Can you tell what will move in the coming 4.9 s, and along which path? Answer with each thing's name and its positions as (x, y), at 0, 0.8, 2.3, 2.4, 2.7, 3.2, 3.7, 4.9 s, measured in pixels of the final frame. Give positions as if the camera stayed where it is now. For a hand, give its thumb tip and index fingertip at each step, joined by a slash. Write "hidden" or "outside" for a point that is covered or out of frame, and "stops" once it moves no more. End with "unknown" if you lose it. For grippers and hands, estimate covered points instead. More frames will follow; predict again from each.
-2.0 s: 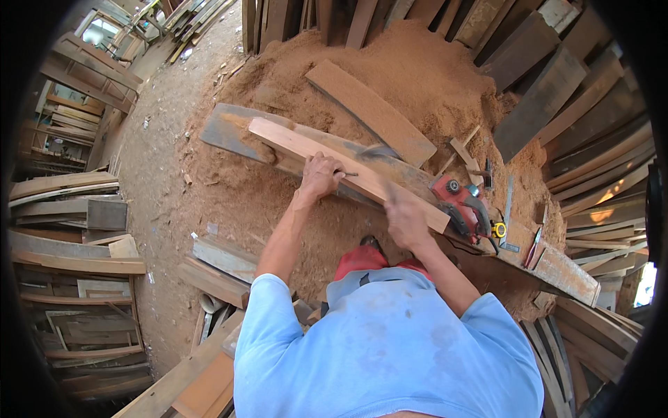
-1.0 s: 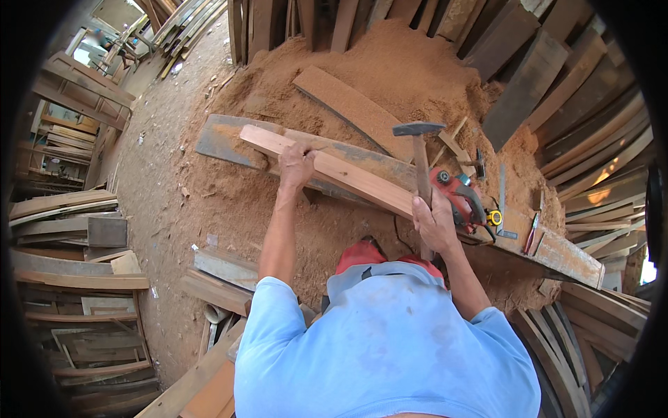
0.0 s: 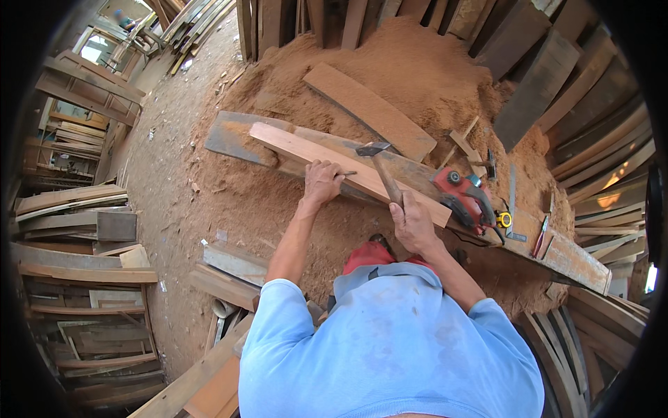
wooden-handled hammer: (389, 183) (390, 173) (461, 189) (459, 194) (497, 208) (535, 208) (514, 230) hidden
small metal nail punch: (348, 173) (349, 170) (439, 204) (448, 205) hidden hidden hidden hidden
left hand: (341, 178)/(340, 175) (342, 173)/(338, 172) (437, 212)/(438, 208) (446, 213)/(446, 209) (491, 224)/(490, 220) (481, 214)/(473, 199) (418, 219)/(389, 208) (413, 191)/(378, 189)
right hand: (391, 206)/(400, 202) (396, 209)/(405, 206) (456, 207)/(463, 199) (458, 213)/(465, 205) (498, 227)/(494, 217) (532, 214)/(533, 214) (515, 238)/(515, 234) (512, 222)/(513, 223)

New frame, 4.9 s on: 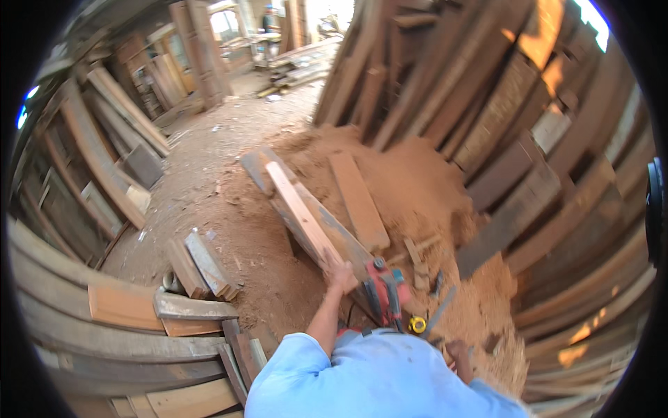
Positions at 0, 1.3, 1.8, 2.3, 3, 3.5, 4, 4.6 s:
pale pinkish wooden plank: (308, 223) (306, 227) (311, 226) (307, 223) (304, 239) (286, 247) stops
yellow tape measure: (417, 325) (417, 325) (420, 323) (426, 308) (431, 272) (343, 248) (301, 246) (334, 240)
left hand: (347, 262)/(321, 247) (342, 263)/(319, 244) (344, 268)/(324, 248) (346, 268)/(323, 248) (306, 293)/(294, 270) (284, 299)/(282, 279) (291, 272)/(288, 263) (268, 286)/(268, 288)
right hand: (445, 346)/(448, 349) (441, 334)/(447, 330) (419, 334)/(425, 317) (417, 318)/(430, 306) (433, 270)/(426, 271) (356, 242)/(346, 244) (310, 265)/(310, 242) (354, 257)/(348, 247)

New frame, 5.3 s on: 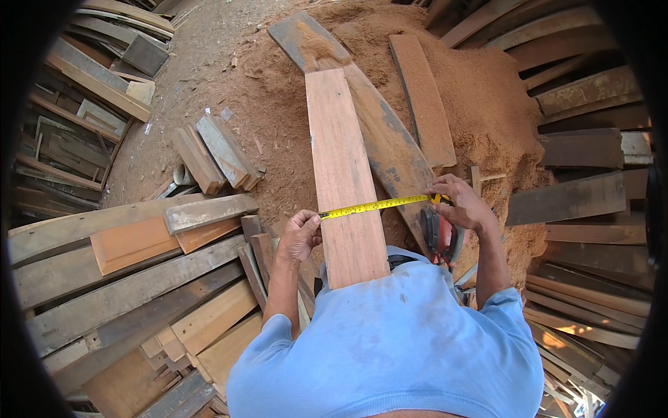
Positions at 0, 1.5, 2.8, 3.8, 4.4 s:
pale pinkish wooden plank: (343, 176) (334, 154) (338, 177) (367, 177) (406, 149)
yellow tape measure: (439, 198) (388, 86) (433, 223) (487, 224) hidden
left hand: (316, 216)/(315, 217) (333, 213)/(316, 202) (312, 239)/(336, 236) (327, 209)/(389, 200) (349, 156)/(388, 127)
right hand: (437, 208)/(430, 192) (388, 95)/(381, 86) (434, 232)/(427, 218) (483, 224)/(486, 212) (464, 288)/(475, 279)

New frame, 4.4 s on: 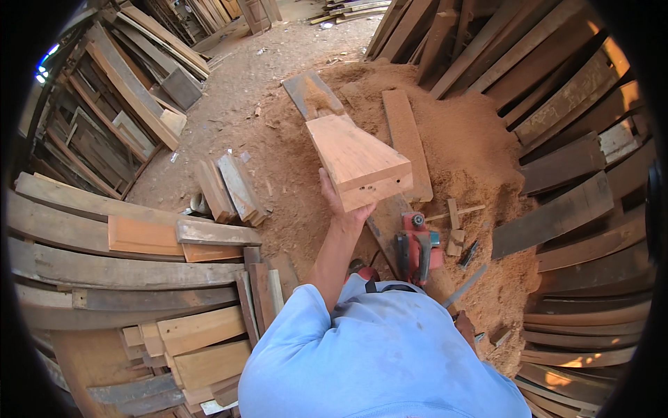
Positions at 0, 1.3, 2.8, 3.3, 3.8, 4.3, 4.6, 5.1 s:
pale pinkish wooden plank: (353, 157) (346, 200) (330, 191) (327, 187) (323, 182) (317, 178) (314, 187) (339, 202)
metal try square: (463, 287) (459, 292) (324, 161) (319, 163) (323, 149) (321, 161) (324, 201) (316, 205)
left hand: (319, 170)/(350, 150) (312, 232)/(331, 225) (332, 266)/(351, 274) (335, 270)/(352, 275) (336, 276)/(344, 267) (335, 274)/(343, 264) (321, 259)/(349, 259) (327, 238)/(362, 240)
right hand: (449, 323)/(461, 314) (435, 322)/(445, 316) (363, 175)/(364, 169) (362, 173)/(361, 168) (363, 157)/(362, 152) (364, 169)/(363, 163) (362, 211)/(361, 207) (369, 213)/(369, 208)

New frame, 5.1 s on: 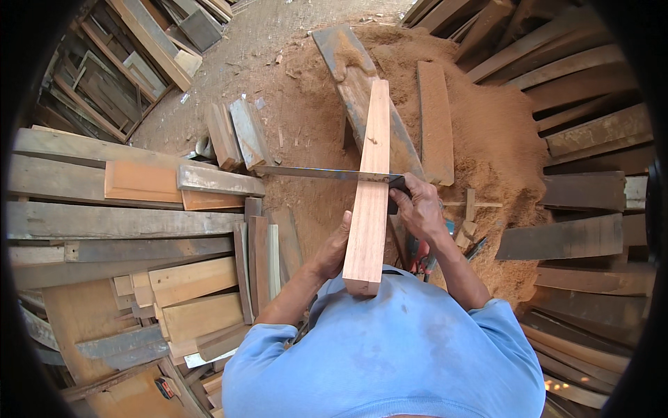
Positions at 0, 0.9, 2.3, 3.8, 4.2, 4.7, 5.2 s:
pale pinkish wooden plank: (372, 183) (382, 181) (378, 185) (382, 131) stops
metal try square: (339, 175) (472, 230) (458, 250) stops
red electric planer: (426, 249) (426, 249) (432, 236) (386, 125) (375, 91) (354, 59) (392, 126)
left hand: (344, 213)/(379, 219) (354, 198)/(393, 193) (388, 259)/(367, 234) (341, 252)/(336, 250) (333, 265)/(329, 263) (330, 257)/(328, 257) (328, 273)/(323, 272)
right hand: (394, 192)/(395, 187) (454, 239)/(462, 235) (426, 247)/(429, 241) (387, 130)/(389, 143) (372, 89)/(374, 104) (351, 46)/(353, 57) (388, 120)/(388, 135)

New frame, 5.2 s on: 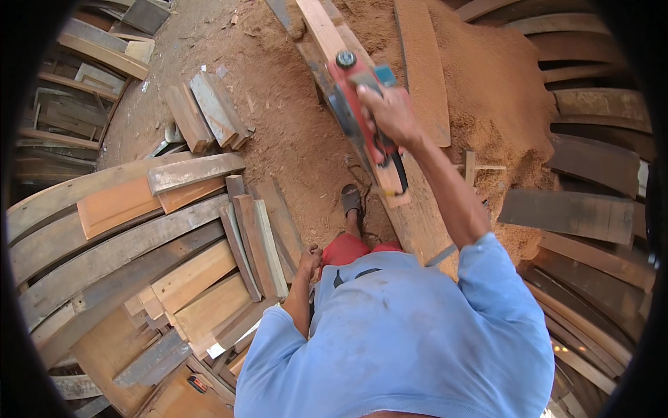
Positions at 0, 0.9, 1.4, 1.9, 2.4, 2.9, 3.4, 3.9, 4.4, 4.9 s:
red electric planer: (365, 104) (391, 161) (353, 82) (322, 19) (318, 9) (394, 174) (392, 179) (351, 85) (318, 26) outside
left hand: (322, 248)/(317, 245) (342, 228)/(336, 223) (342, 130)/(335, 128) (342, 112)/(335, 115) (341, 107)/(331, 111) (359, 143)/(351, 131) (362, 156)/(355, 143) (347, 114)/(344, 110) (344, 111)/(337, 111) (346, 117)/(334, 117)
right hand: (360, 90)/(363, 106) (388, 162)/(389, 169) (349, 72)/(349, 83) (316, 2)/(320, 17) outside/(317, 2) (396, 183)/(394, 185) (394, 196)/(393, 199) (346, 78)/(352, 95) (312, 8)/(319, 26) outside

